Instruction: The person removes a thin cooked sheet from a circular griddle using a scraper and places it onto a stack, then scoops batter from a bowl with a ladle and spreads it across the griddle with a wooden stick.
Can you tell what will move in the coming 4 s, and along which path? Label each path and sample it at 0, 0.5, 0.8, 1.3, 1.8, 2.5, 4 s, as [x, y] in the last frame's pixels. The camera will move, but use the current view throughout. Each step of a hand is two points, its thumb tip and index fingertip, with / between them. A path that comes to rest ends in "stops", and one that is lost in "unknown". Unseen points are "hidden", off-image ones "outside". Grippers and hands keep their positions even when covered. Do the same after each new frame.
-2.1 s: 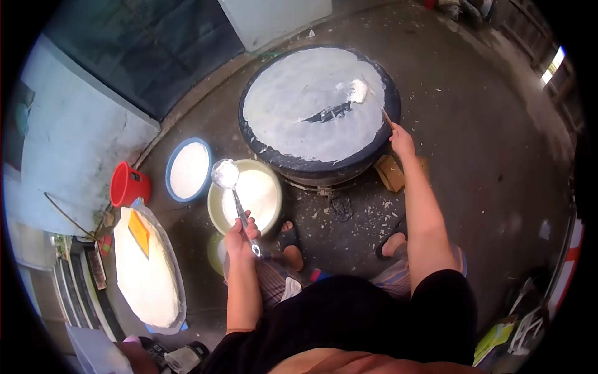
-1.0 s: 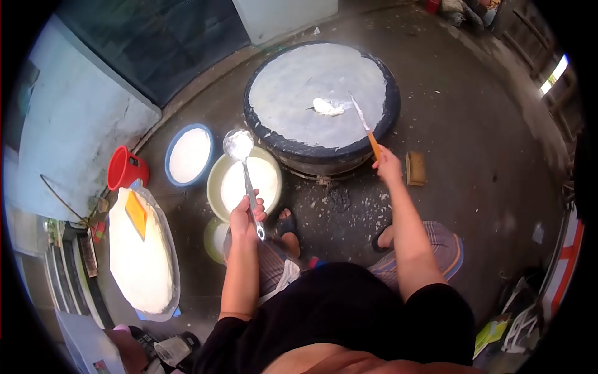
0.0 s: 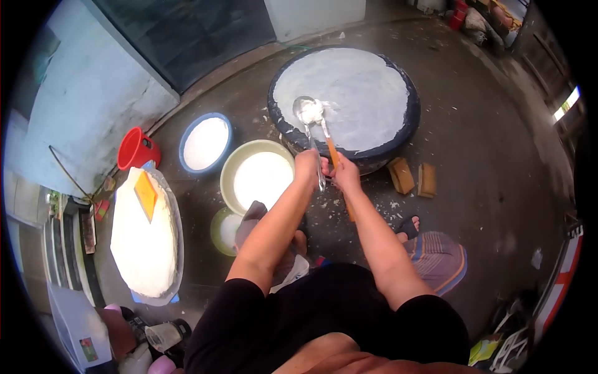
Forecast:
metal ladle: [310, 137] [269, 122] [226, 161] [252, 205] [239, 198] stops
wooden spreading stick: [332, 150] [360, 127] [355, 146] [350, 156] [357, 152] [331, 106] [327, 80]
left hand: [312, 148]/[321, 154] [258, 143]/[276, 133] [216, 181]/[230, 176] [239, 209]/[244, 214] [264, 128]/[270, 122] [333, 147]/[340, 146] unknown
right hand: [338, 164]/[338, 152] [362, 142]/[362, 137] [355, 159]/[355, 154] [358, 180]/[360, 157] [366, 189]/[369, 169] [343, 126]/[343, 116] [338, 91]/[335, 86]

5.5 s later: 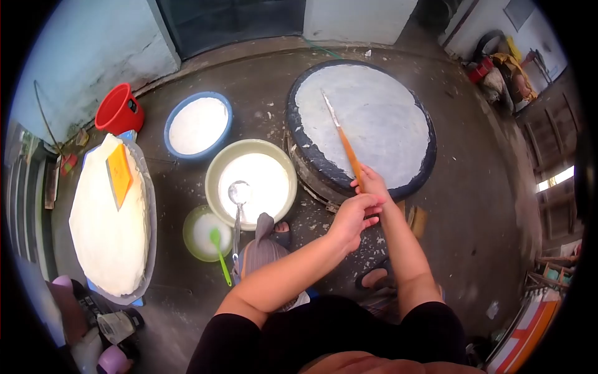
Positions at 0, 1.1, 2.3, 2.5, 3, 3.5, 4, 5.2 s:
wooden spreading stick: [346, 144] hidden [381, 159] [381, 160] [384, 191] [392, 200] [385, 202] [307, 208]
left hand: [375, 198]/[381, 198] [373, 203]/[380, 202] [372, 203]/[380, 204] [369, 203]/[377, 203] [376, 210]/[383, 210] [378, 215]/[384, 214] [374, 212]/[383, 211] [214, 237]/[205, 229]
right hand: [361, 171]/[356, 163] [360, 228]/[355, 224] [386, 194]/[387, 181] [385, 188]/[384, 180] [391, 224]/[387, 213] [387, 247]/[391, 236] [385, 251]/[391, 238] [349, 242]/[345, 233]

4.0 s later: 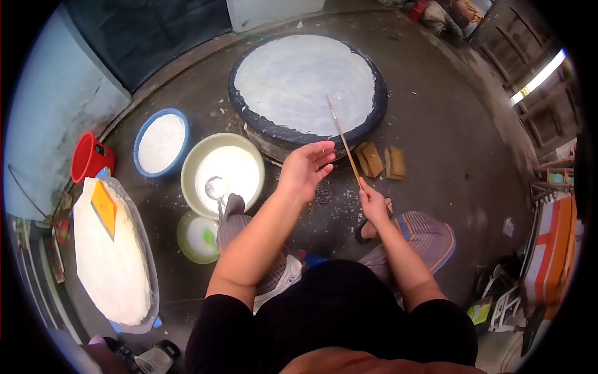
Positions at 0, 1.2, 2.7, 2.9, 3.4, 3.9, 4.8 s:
wooden spreading stick: [346, 145] [268, 174] [208, 225] [214, 227] [229, 179] [244, 179] [244, 179]
green plastic spoon: [211, 242] [211, 242] [200, 253] [210, 242] [204, 246] [210, 251] [210, 251]
orange scraper: [104, 208] [104, 208] [104, 208] [104, 208] [104, 208] [104, 208] [169, 173]
left hand: [321, 146]/[331, 144] [203, 234]/[194, 231] [212, 262]/[217, 263] [224, 261]/[228, 261] [213, 255]/[206, 259] [126, 222]/[115, 217] [151, 216]/[150, 208]
right hand: [362, 191]/[363, 177] [316, 189]/[311, 182] [226, 213]/[217, 212] [225, 219]/[221, 218] [257, 186]/[251, 177] [287, 202]/[283, 187] [277, 193]/[283, 164]

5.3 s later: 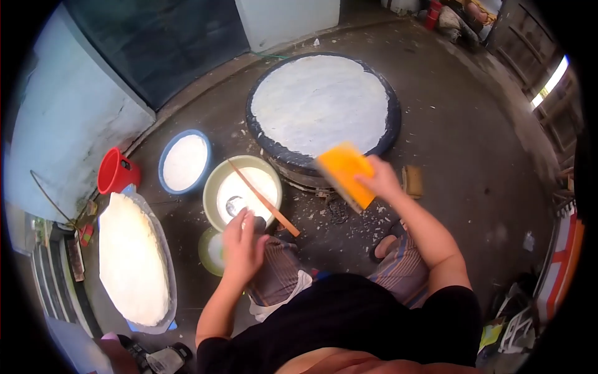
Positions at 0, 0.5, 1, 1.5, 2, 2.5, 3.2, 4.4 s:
orange scraper: [346, 175] [402, 105] [373, 64] [315, 46] [242, 132] [306, 180] [348, 183] [370, 149]
left hand: [261, 236]/[251, 214] [260, 233]/[248, 217] [265, 202]/[255, 191] [263, 179]/[253, 173] [263, 197]/[253, 190] [257, 237]/[247, 223] [256, 247]/[247, 235] unknown
right hand: [359, 176]/[363, 164] [405, 104]/[416, 98] [380, 63]/[385, 53] [327, 44]/[321, 33] [243, 113]/[231, 115] [327, 175]/[326, 169] [350, 189]/[362, 182] [375, 150]/[383, 147]

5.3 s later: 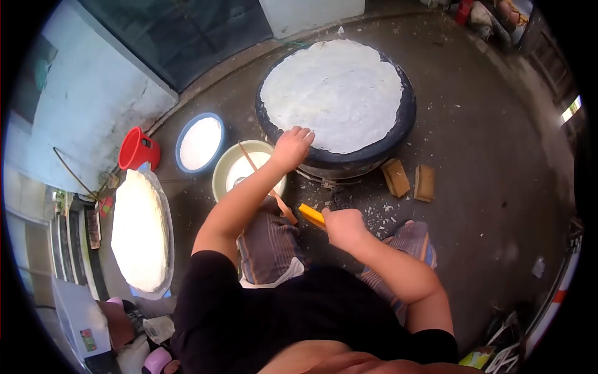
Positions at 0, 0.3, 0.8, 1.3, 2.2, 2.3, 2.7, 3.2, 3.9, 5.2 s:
orange scraper: [313, 216] [309, 216] [306, 215] [307, 215] [309, 214] [309, 213] [307, 215] [310, 213] [310, 214] [327, 194]
thin round cooked sheet: [332, 95] [333, 95] [341, 88] [339, 78] [335, 75] [336, 64] [339, 88] [332, 95] [331, 95] [314, 118]
left hand: [306, 147]/[312, 136] [307, 144]/[309, 141] [320, 107]/[318, 108] [318, 107]/[320, 100] [311, 97]/[308, 97] [304, 83]/[300, 85] [322, 135]/[324, 130] [284, 109]/[278, 114] [280, 130]/[272, 131] [251, 138]/[249, 140]
right hand: [332, 227]/[331, 218] [335, 227]/[333, 220] [337, 225]/[335, 219] [337, 225]/[336, 219] [335, 222]/[334, 217] [336, 221]/[336, 216] [336, 222]/[335, 217] [337, 222]/[335, 217] [337, 221]/[336, 218] [361, 188]/[357, 181]

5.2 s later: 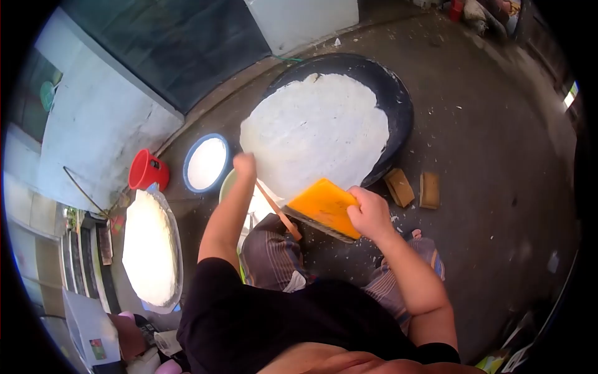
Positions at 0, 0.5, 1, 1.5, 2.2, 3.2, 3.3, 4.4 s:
wooden spreading stick: [272, 204] [272, 204] [272, 204] [272, 204] [272, 204] [272, 204] [272, 204] [370, 108]
orange scraper: [324, 209] [304, 158] [176, 147] [219, 243] [231, 171] [152, 225] stops
thin round cooked sheet: [314, 134] [208, 130] [139, 168] [146, 248] [153, 252] stops
left hand: [252, 157]/[251, 160] [130, 132]/[133, 126] [77, 191]/[78, 184] [148, 303]/[143, 297] [156, 288]/[148, 284] [157, 237]/[162, 232] [181, 253]/[183, 237] [249, 272]/[251, 268]
right hand: [353, 203]/[349, 196] [293, 115]/[312, 69] [98, 150]/[97, 145] [161, 244]/[149, 238] [212, 173]/[217, 179] [297, 211]/[301, 206] [287, 221]/[300, 205] [381, 132]/[388, 121]

